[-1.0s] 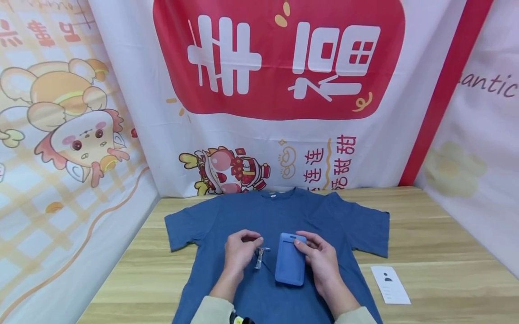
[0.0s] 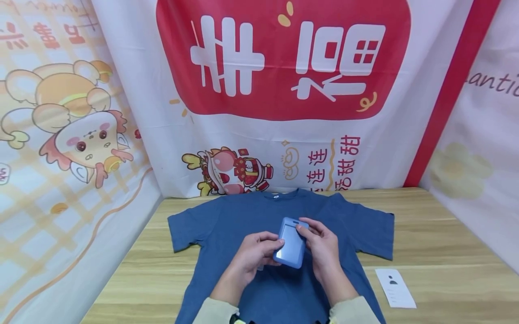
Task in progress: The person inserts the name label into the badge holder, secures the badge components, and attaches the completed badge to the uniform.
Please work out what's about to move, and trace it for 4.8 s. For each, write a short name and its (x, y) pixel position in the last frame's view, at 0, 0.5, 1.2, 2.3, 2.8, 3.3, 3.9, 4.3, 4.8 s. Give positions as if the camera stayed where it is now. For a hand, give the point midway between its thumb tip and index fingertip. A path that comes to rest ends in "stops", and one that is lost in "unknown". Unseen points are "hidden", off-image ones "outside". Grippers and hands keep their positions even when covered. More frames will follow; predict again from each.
blue badge holder frame with clear window: (290, 243) (286, 242) (283, 239) (279, 232) (279, 233) (279, 236) stops
left hand: (280, 238) (277, 239) (273, 238) (257, 223) (258, 224) (260, 226) stops

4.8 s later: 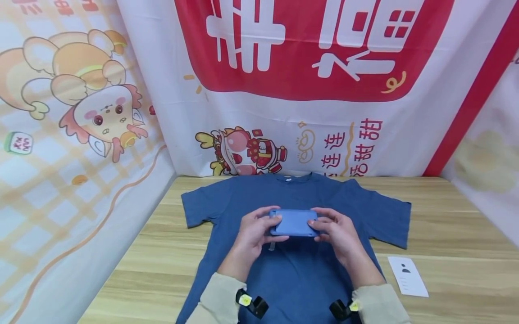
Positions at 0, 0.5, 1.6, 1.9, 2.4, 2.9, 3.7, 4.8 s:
blue badge holder back cover: (294, 222) (301, 221) (332, 220) (328, 233) stops
right hand: (306, 214) (311, 213) (340, 213) (337, 225) (339, 230) (343, 229) (389, 240) (402, 257)

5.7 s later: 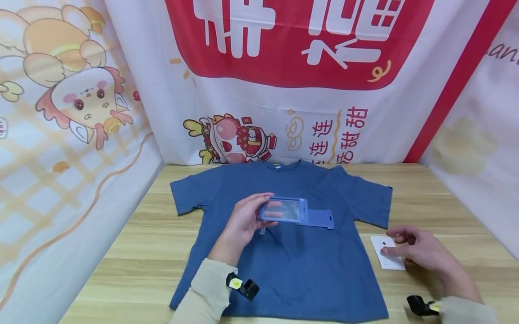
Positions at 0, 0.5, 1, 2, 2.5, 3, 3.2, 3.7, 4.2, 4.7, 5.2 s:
white name label card: (388, 252) (386, 250) (386, 249) (388, 247) (387, 246) (389, 248) (389, 247) (386, 237) (385, 235) (372, 217) (337, 211)
right hand: (380, 238) (382, 237) (379, 237) (378, 238) (378, 236) (378, 238) (378, 236) (385, 226) (381, 229) (363, 215) (338, 210)

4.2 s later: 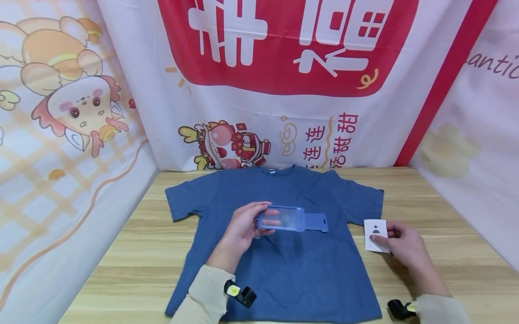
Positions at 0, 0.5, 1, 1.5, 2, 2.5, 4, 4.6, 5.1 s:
white name label card: (376, 235) (363, 218) (330, 213) (313, 207) (313, 202) (308, 201) (292, 220) stops
left hand: (264, 203) (264, 204) (266, 206) (264, 206) (262, 207) (264, 207) (273, 213) stops
right hand: (373, 230) (355, 216) (331, 212) (314, 203) (316, 198) (309, 199) (300, 204) (296, 212) (295, 213)

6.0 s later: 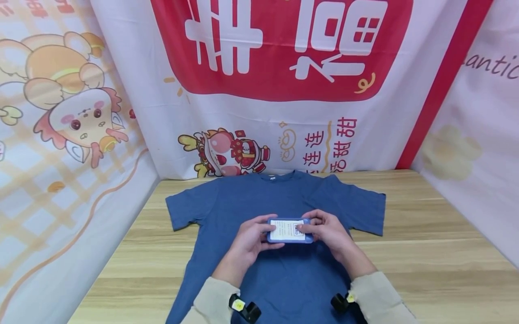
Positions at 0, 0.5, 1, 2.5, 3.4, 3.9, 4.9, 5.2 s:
blue badge holder back cover: hidden hidden (317, 228) (322, 210) (303, 223) (307, 222) (312, 221) (312, 221)
white name label card: (288, 229) (286, 229) (284, 228) (283, 228) (277, 229) stops
left hand: (271, 219) (270, 219) (267, 218) (266, 218) (267, 218) (263, 217) stops
right hand: (296, 221) (299, 219) (319, 221) (328, 202) (308, 210) (312, 210) (317, 210) (317, 210)

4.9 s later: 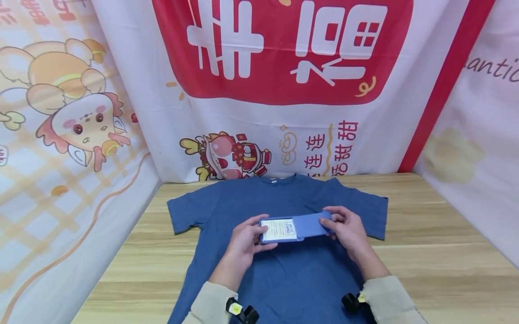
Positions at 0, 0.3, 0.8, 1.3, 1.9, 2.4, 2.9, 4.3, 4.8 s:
blue badge holder back cover: (313, 224) (313, 225) (309, 226) (306, 227) (298, 230) stops
right hand: (318, 213) (318, 213) (314, 215) (311, 216) (304, 220) (305, 218) stops

